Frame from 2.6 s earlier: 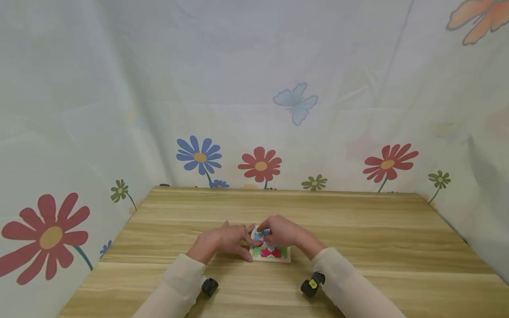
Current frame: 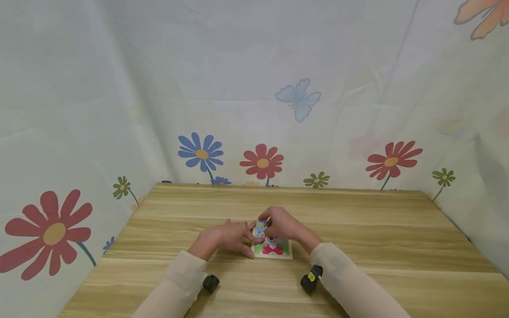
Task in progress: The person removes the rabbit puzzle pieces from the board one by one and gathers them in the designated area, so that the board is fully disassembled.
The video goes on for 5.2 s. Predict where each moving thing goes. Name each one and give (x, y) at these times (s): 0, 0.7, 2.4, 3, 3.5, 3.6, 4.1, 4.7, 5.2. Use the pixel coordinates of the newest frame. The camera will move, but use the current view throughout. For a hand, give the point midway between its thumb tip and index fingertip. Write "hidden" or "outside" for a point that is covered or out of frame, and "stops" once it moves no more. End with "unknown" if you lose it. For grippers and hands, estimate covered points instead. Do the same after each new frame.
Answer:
blue puzzle piece with yellow-green motif: (261, 227) (309, 223) (304, 231) stops
right hand: (257, 224) (303, 222) (298, 228) (299, 226) (298, 224) (297, 222) (266, 226) (260, 230) (260, 229)

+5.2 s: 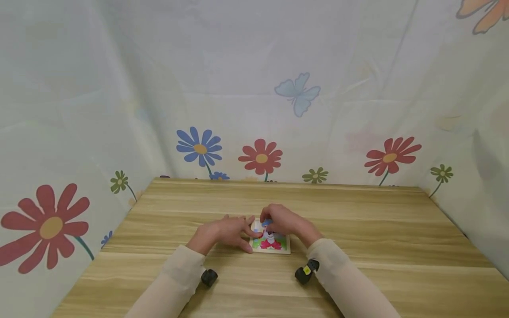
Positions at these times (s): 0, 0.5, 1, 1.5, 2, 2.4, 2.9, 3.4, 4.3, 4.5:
blue puzzle piece with red patch: (268, 223) (268, 223) (267, 222) (274, 214) (318, 220) (320, 220) (320, 221) (317, 223) stops
right hand: (258, 225) (260, 224) (262, 223) (268, 216) (307, 220) stops

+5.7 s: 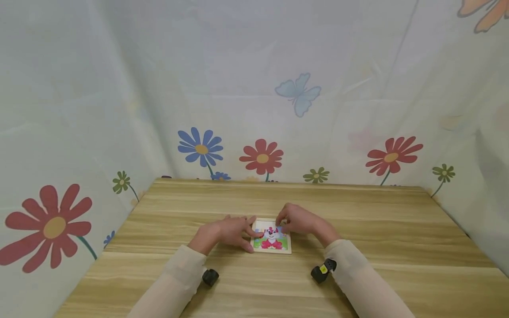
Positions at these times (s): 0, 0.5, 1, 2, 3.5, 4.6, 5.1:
blue puzzle piece with cream ear tip: (282, 224) (281, 224) (281, 224) (280, 224) (332, 224) stops
right hand: (273, 226) (273, 227) (272, 227) (273, 225) (322, 220) (326, 226) (318, 219)

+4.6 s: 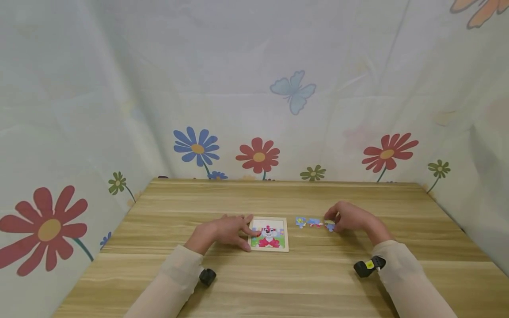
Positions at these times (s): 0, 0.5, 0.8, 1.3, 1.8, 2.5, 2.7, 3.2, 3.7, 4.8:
right hand: (322, 224) (315, 217) (289, 218) (257, 230) (256, 231) (254, 231) (254, 231) (253, 231) (254, 231) (252, 236)

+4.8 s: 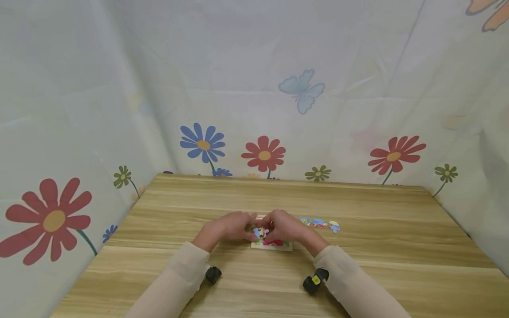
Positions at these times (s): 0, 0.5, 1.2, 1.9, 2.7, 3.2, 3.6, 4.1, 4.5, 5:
blue puzzle piece with drooping rabbit ear: (261, 232) (262, 231) (296, 225) (306, 233) (306, 233) (303, 234) hidden hidden hidden hidden
right hand: (256, 234) (256, 230) (290, 224) (300, 234) (300, 232) (285, 223) (268, 228) stops

